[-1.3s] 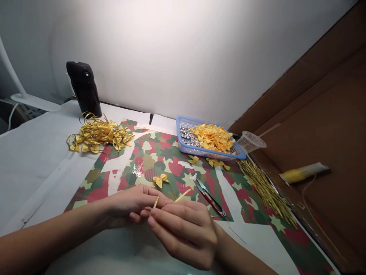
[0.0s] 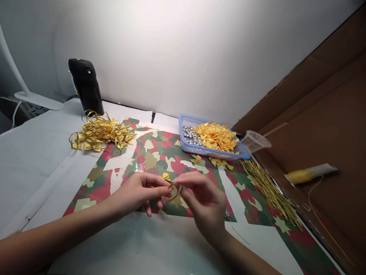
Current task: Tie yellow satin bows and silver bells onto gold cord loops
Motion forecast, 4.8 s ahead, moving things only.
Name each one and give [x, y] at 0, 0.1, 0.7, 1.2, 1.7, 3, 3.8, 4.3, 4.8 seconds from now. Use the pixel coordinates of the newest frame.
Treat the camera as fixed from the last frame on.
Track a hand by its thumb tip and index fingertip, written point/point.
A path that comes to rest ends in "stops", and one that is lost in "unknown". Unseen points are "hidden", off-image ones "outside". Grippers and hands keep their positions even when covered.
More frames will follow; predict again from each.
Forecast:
gold cord loop: [174, 192] [177, 183] [175, 184] [176, 184] [176, 187] [175, 191] [173, 195] stops
left hand: [175, 190]/[173, 196] [175, 190]/[173, 194] [174, 190]/[173, 193] [174, 189]/[173, 195] [172, 186]/[170, 194] [169, 189]/[168, 197] [165, 194]/[167, 199] [166, 197]/[168, 203] [168, 197]/[169, 200]
right hand: [179, 186]/[176, 186] [180, 176]/[182, 175] [176, 175]/[178, 177] [175, 174]/[178, 177] [170, 181]/[171, 179] [170, 185]/[171, 188] [170, 186]/[170, 191] [170, 190]/[172, 195] [171, 189]/[174, 192]

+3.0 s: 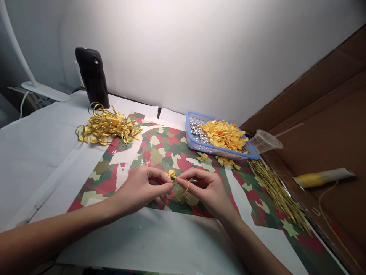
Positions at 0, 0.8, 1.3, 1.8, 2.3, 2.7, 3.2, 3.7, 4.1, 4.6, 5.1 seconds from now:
left hand: [176, 186]/[174, 193] [172, 190]/[173, 195] [172, 193]/[174, 199] [174, 193]/[175, 196] [175, 189]/[176, 195] [172, 189]/[173, 195] [172, 189]/[173, 195] [172, 190]/[172, 196] [169, 174]/[164, 175] [170, 184]/[167, 181] [172, 179]/[173, 182]

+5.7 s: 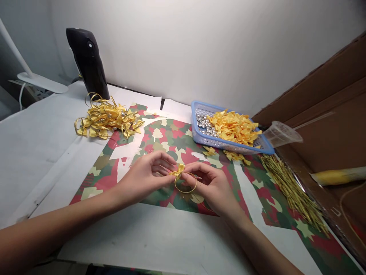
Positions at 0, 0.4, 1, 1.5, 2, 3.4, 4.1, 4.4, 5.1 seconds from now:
yellow satin bow with silver bell: [179, 170] [180, 170] [179, 169] [179, 168] [179, 168] [176, 171] [168, 157] [170, 159] [170, 168]
gold cord loop: [186, 182] [185, 182] [187, 182] [184, 183] [180, 184] [177, 183] [171, 169] [171, 170] [173, 179]
sewing needle with thread: hidden hidden hidden hidden hidden [249, 230] [244, 228] [242, 228] [172, 187]
left hand: [181, 176]/[176, 168] [182, 175]/[176, 169] [180, 173]/[174, 170] [184, 174]/[175, 171] [181, 175]/[175, 171] [175, 178]/[173, 171] [168, 163]/[164, 160] [169, 164]/[165, 161] [168, 172]/[167, 169]
right hand: [183, 175]/[184, 176] [181, 174]/[183, 176] [182, 172]/[183, 175] [181, 173]/[181, 176] [181, 174]/[180, 178] [188, 164]/[189, 169] [223, 204]/[224, 204] [244, 225]/[243, 228] [180, 174]/[183, 178]

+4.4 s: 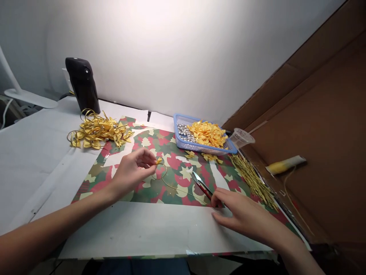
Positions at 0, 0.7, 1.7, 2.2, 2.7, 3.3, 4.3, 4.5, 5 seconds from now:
gold cord loop: [160, 171] [161, 178] [161, 179] [161, 177] [160, 172] [155, 164] [149, 160] [149, 159] [151, 165]
sewing needle with thread: [215, 210] [159, 175] [163, 177] [164, 187] [153, 176] [199, 204] [245, 218] [238, 230] [179, 171]
left hand: [158, 167]/[155, 164] [157, 173]/[157, 171] [155, 173]/[156, 170] [155, 171]/[156, 169] [157, 167]/[154, 165] [153, 163]/[149, 157] [156, 158]/[148, 152] [156, 157]/[148, 153] [161, 167]/[153, 163]
right hand: [220, 211]/[219, 214] [167, 172]/[169, 176] [173, 182]/[170, 182] [171, 185]/[172, 188] [157, 174]/[156, 181] [210, 201]/[204, 209] [249, 226]/[249, 229] [246, 231]/[245, 235] [194, 167]/[198, 166]

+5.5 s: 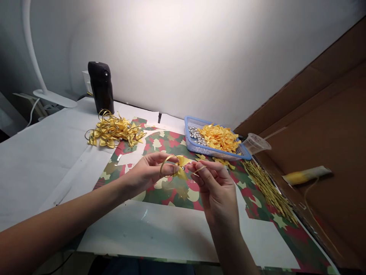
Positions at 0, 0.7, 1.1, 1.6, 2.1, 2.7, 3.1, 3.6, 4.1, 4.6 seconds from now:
right hand: [199, 165]/[202, 164] [197, 165]/[199, 165] [196, 167]/[198, 166] [192, 174]/[193, 170] [190, 180]/[192, 175] [191, 179]/[192, 175] [190, 179]/[191, 174] [193, 175]/[195, 171] [193, 175]/[194, 171] [194, 176]/[192, 173]

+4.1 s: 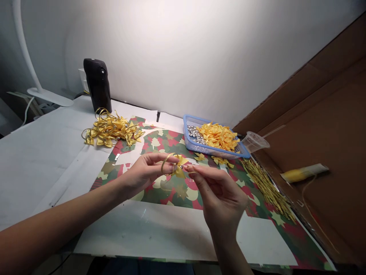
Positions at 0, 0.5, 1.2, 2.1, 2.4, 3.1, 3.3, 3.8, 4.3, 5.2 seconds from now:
sewing needle with thread: [184, 167] [184, 166] [184, 166] [185, 164] [181, 159] stops
right hand: [191, 175]/[193, 170] [192, 175]/[190, 172] [192, 174]/[191, 170] [192, 171]/[191, 167] [183, 161]/[183, 160] [184, 159]/[185, 160] stops

